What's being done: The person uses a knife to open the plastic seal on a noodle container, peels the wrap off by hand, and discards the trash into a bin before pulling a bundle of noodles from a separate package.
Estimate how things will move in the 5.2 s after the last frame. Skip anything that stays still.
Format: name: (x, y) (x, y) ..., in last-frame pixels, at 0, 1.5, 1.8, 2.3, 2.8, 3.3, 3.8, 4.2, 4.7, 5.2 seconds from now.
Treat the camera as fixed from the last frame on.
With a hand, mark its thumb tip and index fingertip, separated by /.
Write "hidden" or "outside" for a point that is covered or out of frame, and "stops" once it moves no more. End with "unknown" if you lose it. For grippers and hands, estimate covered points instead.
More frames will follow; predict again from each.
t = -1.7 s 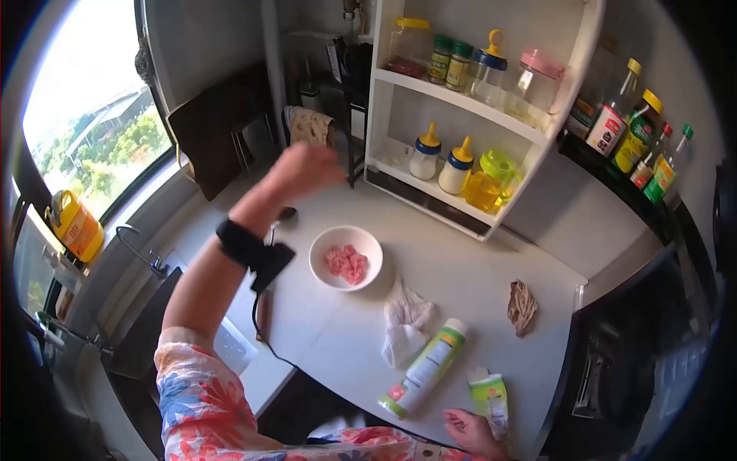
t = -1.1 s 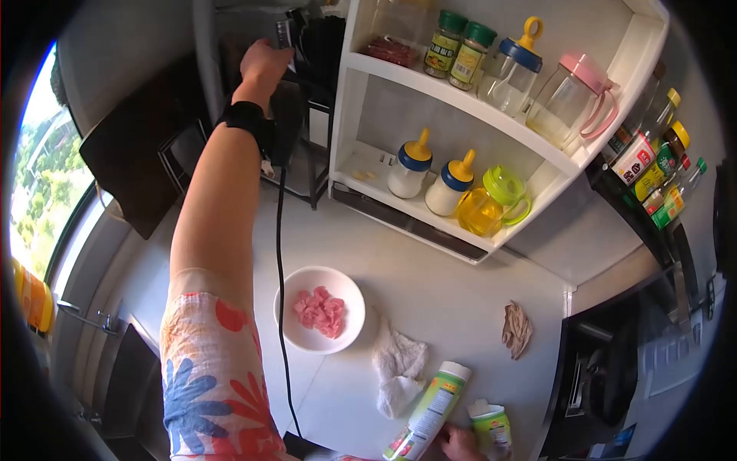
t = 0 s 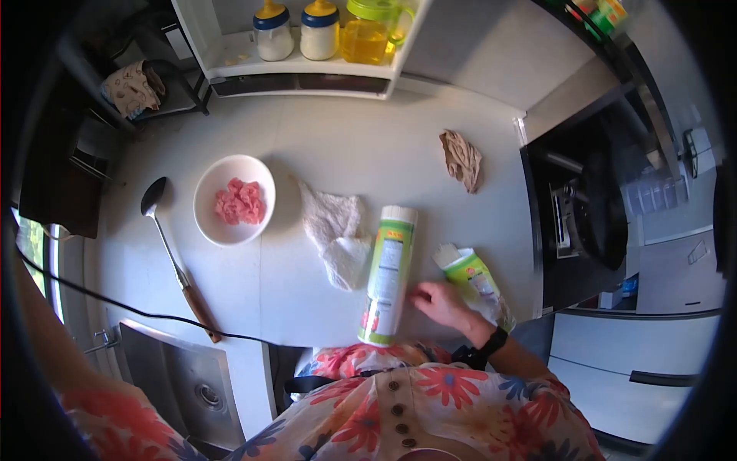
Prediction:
steel cleaver: hidden (514, 250) (533, 264) (489, 281) (490, 247) (439, 290) (431, 274) (423, 259) (507, 261) (466, 252)
cylindrical green and white noodle pack: (388, 275) (386, 285) (402, 306) (404, 314) (421, 311) (408, 319) (404, 315) (397, 311) (401, 303) (417, 311)
right hand: (411, 300)/(412, 294) (516, 271)/(511, 274) (547, 296)/(532, 298) (510, 324)/(493, 321) (499, 287)/(488, 283) (497, 341)/(484, 336) (474, 336)/(470, 326) (456, 321)/(450, 304) (515, 317)/(505, 309) (499, 305)/(487, 283)

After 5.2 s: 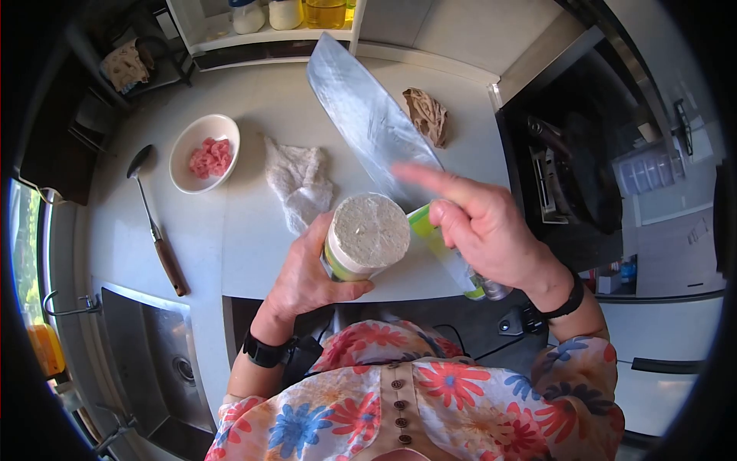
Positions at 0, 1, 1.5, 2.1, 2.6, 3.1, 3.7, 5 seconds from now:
steel cleaver: (380, 136) (369, 147) (373, 129) (425, 132) (379, 65) outside outside hidden
cylindrical green and white noodle pack: (362, 242) (386, 242) (388, 240) (343, 229) (353, 222) (354, 225) (352, 224) (345, 224)
left hand: (371, 288)/(358, 218) (388, 283)/(374, 213) (387, 283)/(377, 213) (364, 233)/(344, 204) (380, 223)/(352, 189) (334, 266)/(334, 214) (324, 260)/(331, 210) (316, 254)/(319, 214)
right hand: (437, 209)/(409, 170) (428, 225)/(429, 220) (430, 206)/(433, 202) (461, 201)/(461, 191) (457, 129)/(461, 92) outside unknown

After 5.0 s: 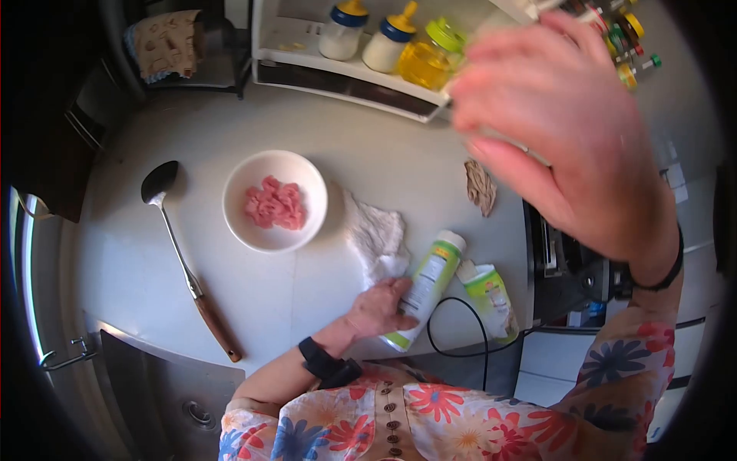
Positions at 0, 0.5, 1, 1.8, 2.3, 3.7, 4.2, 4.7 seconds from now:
cylindrical green and white noodle pack: (424, 290) (424, 291) (431, 285) (469, 320) (472, 317) (474, 324) (480, 331) (486, 331)
white dishcloth: (377, 240) (380, 199) (372, 205) stops
left hand: (415, 323)/(406, 283) (400, 265)/(390, 229) (450, 291)/(426, 257) (471, 351)/(467, 305) (471, 348)/(466, 292) (468, 355)/(467, 297) (473, 368)/(481, 313) (482, 360)/(481, 308)
right hand: (494, 143)/(471, 127) (565, 333)/(569, 329) (591, 339)/(593, 334) (547, 329)/(545, 322) (521, 322)/(525, 316) (518, 304)/(516, 298) (505, 303)/(501, 306) (513, 290)/(509, 297)

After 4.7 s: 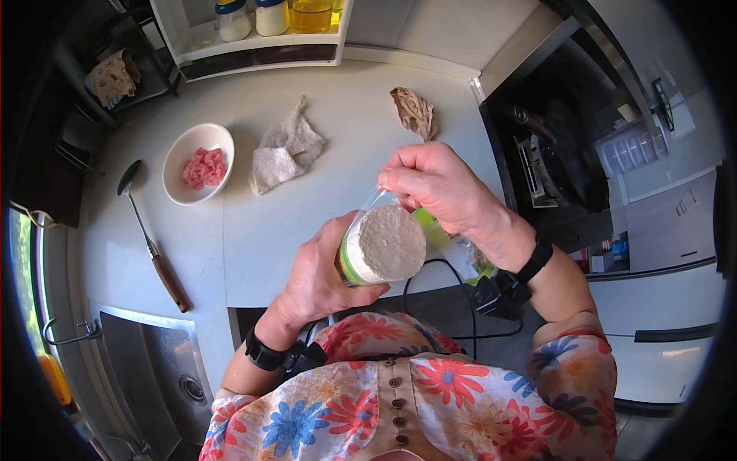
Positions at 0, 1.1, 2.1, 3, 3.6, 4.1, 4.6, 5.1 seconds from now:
cylindrical green and white noodle pack: (378, 248) (397, 248) (401, 253) (389, 252) (376, 239) (374, 243) (373, 245) (366, 253)
left hand: (382, 290)/(366, 218) (394, 294)/(394, 233) (399, 299)/(393, 224) (388, 298)/(382, 225) (383, 288)/(374, 223) (381, 291)/(374, 226) (379, 294)/(374, 228) (370, 297)/(369, 232)
right hand: (378, 180)/(382, 192) (394, 172)/(398, 183) (414, 205)/(435, 202) (408, 187)/(411, 186) (421, 212)/(408, 216) (413, 221)/(407, 221) (412, 231)/(401, 226) (394, 225)/(381, 220)

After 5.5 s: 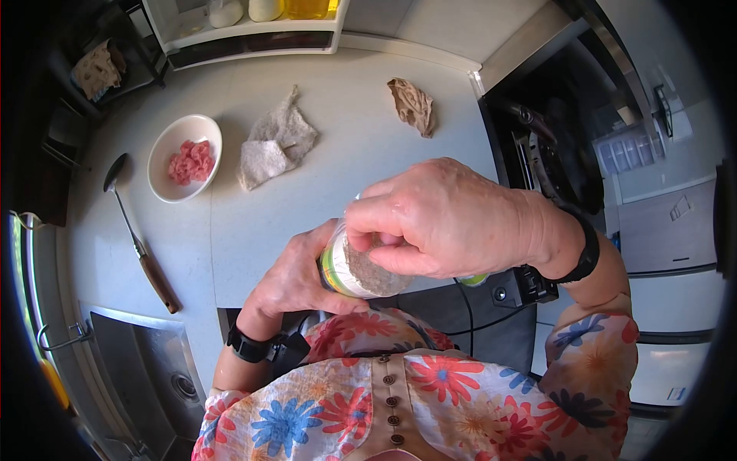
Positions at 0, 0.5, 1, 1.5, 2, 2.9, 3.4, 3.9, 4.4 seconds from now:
cylindrical green and white noodle pack: (359, 263) (355, 223) (360, 238) (363, 252) (359, 263) (376, 265) (375, 264) (373, 266) (367, 268)
left hand: (367, 311)/(366, 239) (376, 275)/(335, 200) (359, 260)/(340, 203) (329, 238)/(326, 215) (323, 286)/(362, 207) (378, 315)/(393, 240) (378, 314)/(394, 240) (379, 315)/(398, 243) (373, 317)/(398, 245)
right hand: (380, 249)/(379, 240) (379, 266)/(378, 184) (374, 259)/(382, 186) (375, 289)/(373, 201) (374, 308)/(362, 215) (414, 268)/(407, 258) (414, 270)/(405, 259) (410, 282)/(408, 273) (413, 288)/(410, 279)

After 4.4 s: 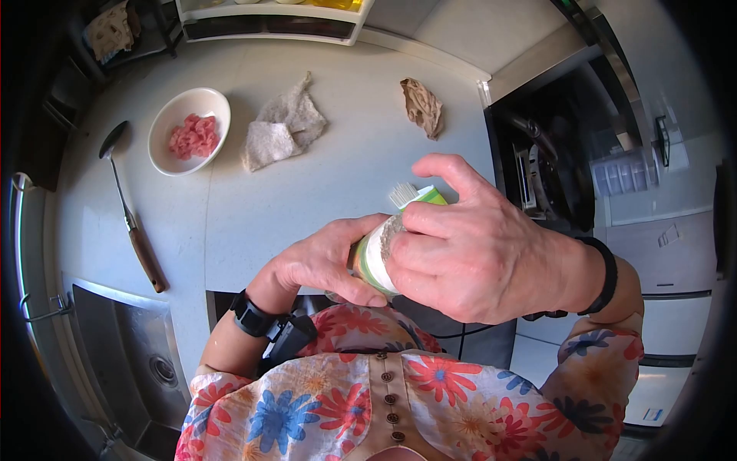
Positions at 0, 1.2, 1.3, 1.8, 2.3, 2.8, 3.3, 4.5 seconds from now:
cylindrical green and white noodle pack: (378, 258) (393, 256) (396, 256) (395, 252) (393, 252) (391, 238) (399, 242) (400, 242)
left hand: (382, 308)/(409, 239) (385, 306)/(409, 238) (387, 306)/(410, 238) (390, 302)/(407, 233) (380, 299)/(404, 232) (375, 275)/(386, 204) (372, 262)/(369, 240) (372, 245)/(367, 241)
right hand: (431, 279)/(431, 270) (431, 250)/(437, 237) (431, 250)/(436, 237) (432, 243)/(446, 232) (425, 235)/(431, 220) (409, 283)/(408, 197) stops

